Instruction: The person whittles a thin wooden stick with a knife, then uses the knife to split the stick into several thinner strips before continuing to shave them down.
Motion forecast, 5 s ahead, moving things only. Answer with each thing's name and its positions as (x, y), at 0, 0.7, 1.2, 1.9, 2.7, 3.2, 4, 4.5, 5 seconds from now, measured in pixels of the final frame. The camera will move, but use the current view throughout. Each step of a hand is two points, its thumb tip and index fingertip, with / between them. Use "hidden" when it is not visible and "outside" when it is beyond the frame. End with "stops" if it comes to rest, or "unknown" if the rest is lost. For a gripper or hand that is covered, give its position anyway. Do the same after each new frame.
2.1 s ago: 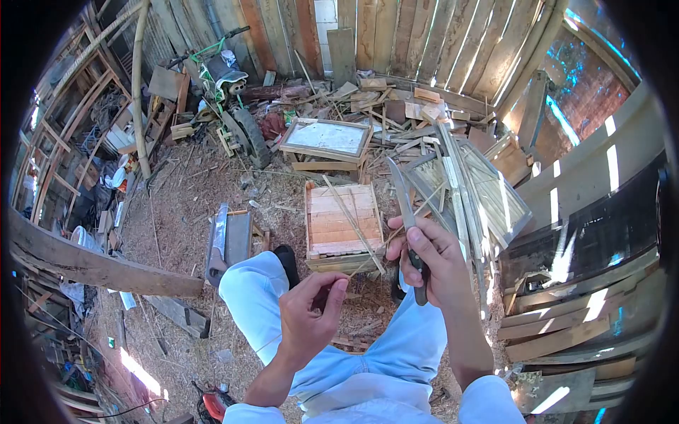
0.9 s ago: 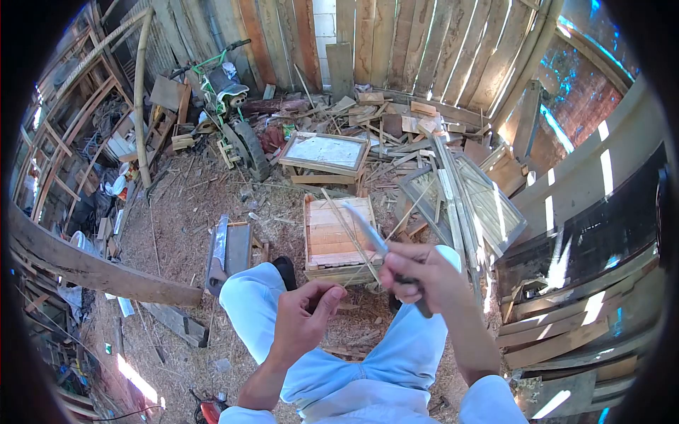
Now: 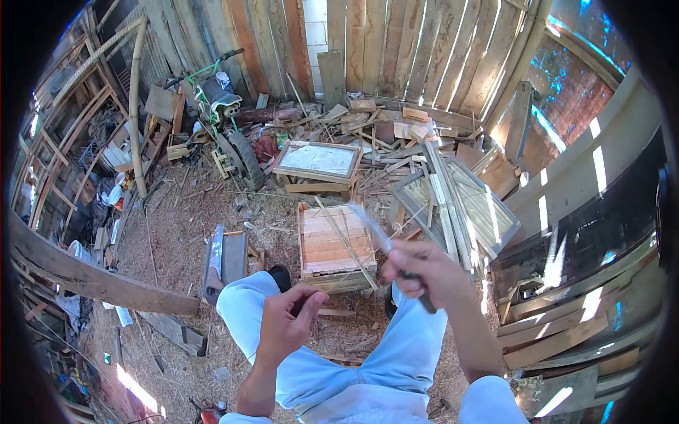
knife with dark handle: (395, 258) (414, 244) (413, 230) (361, 271) (390, 214) (377, 224) (359, 244) (363, 263) (401, 239)
thin wooden stick: (392, 238) (379, 249) (312, 170) (280, 216) (265, 208) (278, 217) (370, 195) (403, 198) (389, 233)
left hand: (322, 294)/(324, 295) (314, 296)/(317, 299) (309, 246)/(313, 245) (258, 192)/(257, 188) (185, 201)/(198, 196) (198, 209)/(196, 196) (332, 254)/(340, 249) (333, 276)/(339, 272) (327, 284)/(333, 290)
right hand: (398, 249)/(379, 242) (422, 237)/(399, 227) (410, 221)/(399, 208) (351, 280)/(350, 282) (380, 213)/(379, 211) (373, 226)/(371, 228) (370, 236)/(349, 215) (364, 269)/(343, 260) (406, 235)/(381, 224)

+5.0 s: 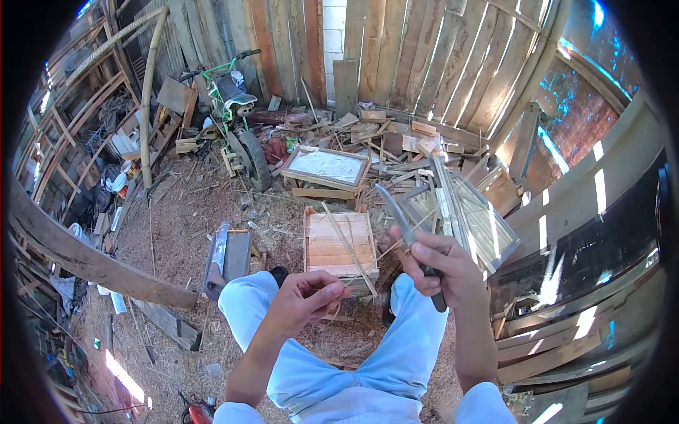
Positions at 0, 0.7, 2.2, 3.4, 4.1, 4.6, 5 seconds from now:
knife with dark handle: (413, 245) (395, 257) (438, 229) (452, 225) (402, 234) (390, 249) (369, 283)
thin wooden stick: (402, 238) (417, 220) (387, 238) (365, 204) (388, 212) (394, 202) (411, 210)
left hand: (340, 283)/(344, 290) (339, 284)/(342, 287) (319, 274)/(320, 270) (308, 231)/(307, 227) (363, 291)/(368, 283) (350, 273)/(352, 268) (351, 279)/(354, 274)
right hand: (419, 241)/(394, 229) (404, 255)/(381, 245) (445, 223)/(423, 205) (451, 216)/(439, 210) (391, 228)/(383, 234) (400, 241)/(383, 229) (370, 281)/(350, 276)

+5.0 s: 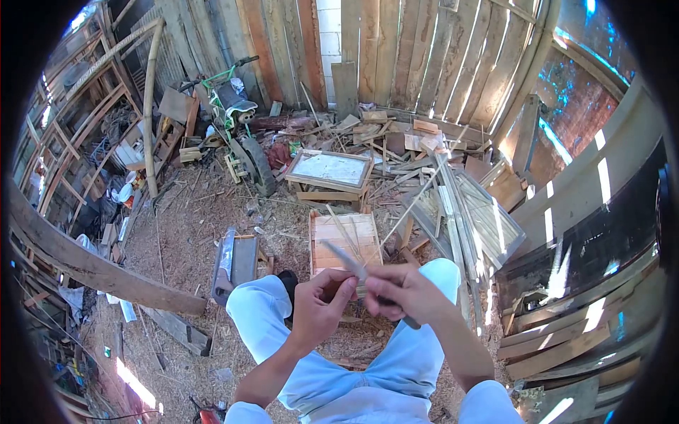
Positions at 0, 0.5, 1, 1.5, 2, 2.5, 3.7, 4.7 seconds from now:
knife with dark handle: (370, 282) (369, 290) (404, 261) (458, 222) (371, 278) (420, 242) (396, 266) (416, 250)
thin wooden stick: (410, 209) (418, 214) (422, 223) (391, 251) (422, 215) (398, 225) (414, 225) (397, 244)
left hand: (353, 279)/(355, 274) (353, 291)/(352, 282) (352, 297)/(354, 292) (311, 301)/(315, 299) (347, 277)/(352, 276) (328, 286)/(333, 285) (345, 292)/(352, 294) (325, 301)/(330, 303)
right hand: (371, 281)/(351, 276) (373, 291)/(351, 281) (409, 261)/(386, 253) (460, 217)/(442, 204) (376, 279)/(355, 269) (424, 239)/(404, 221) (400, 266)/(381, 256) (417, 248)/(398, 237)

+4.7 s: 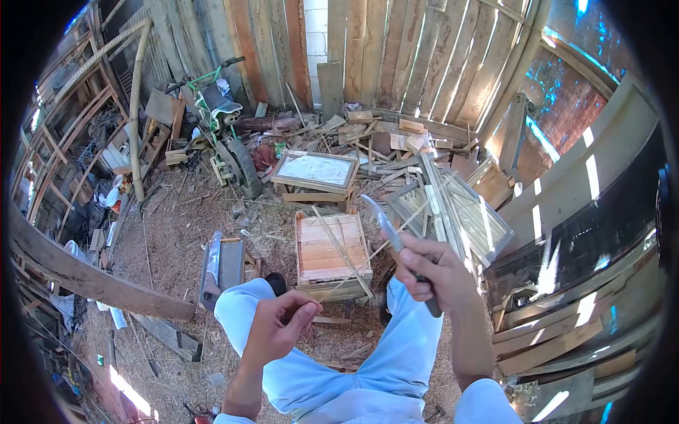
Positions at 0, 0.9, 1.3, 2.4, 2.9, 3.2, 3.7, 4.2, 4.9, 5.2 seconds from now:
knife with dark handle: (402, 251) (408, 238) (424, 234) (375, 267) (407, 246) (451, 219) (363, 270) (382, 233) (407, 206) (348, 272)
thin wooden stick: (383, 246) (385, 231) (382, 241) (390, 224) (382, 242) (366, 218) (327, 238) (278, 238) (348, 203) (361, 206)
left hand: (312, 304)/(318, 307) (315, 281)/(318, 282) (310, 286)/(310, 289) (321, 285)/(326, 292) (310, 292)/(314, 300) (291, 283)/(297, 293) (319, 231)/(318, 224) (262, 241)/(262, 235) (307, 273)/(308, 268) (318, 264)/(318, 258)
right hand: (404, 250)/(384, 238) (410, 233)/(395, 216) (423, 229)/(406, 212) (377, 270)/(356, 255) (415, 242)/(392, 227) (453, 210)/(437, 192) (361, 261)/(348, 258) (382, 235)/(376, 240) (405, 210)/(402, 194) (351, 267)/(337, 252)

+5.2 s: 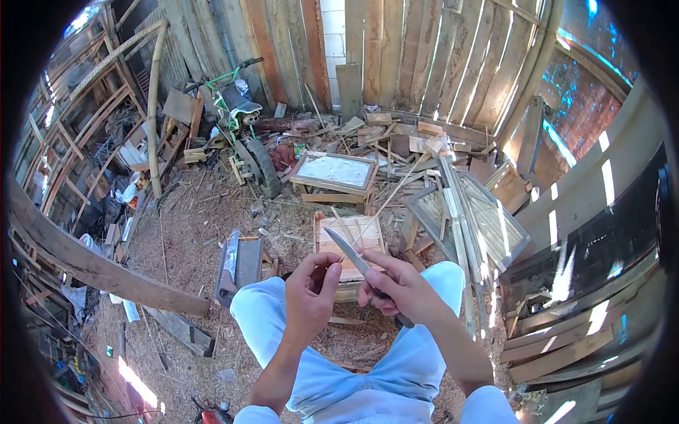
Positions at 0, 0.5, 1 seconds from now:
thin wooden stick: (382, 208) (393, 216) (390, 218)
left hand: (338, 264)/(338, 257) (351, 277)/(353, 269) (355, 288)/(356, 281)
right hand: (371, 268)/(357, 252) (374, 272)/(352, 262) (373, 283)/(353, 276)

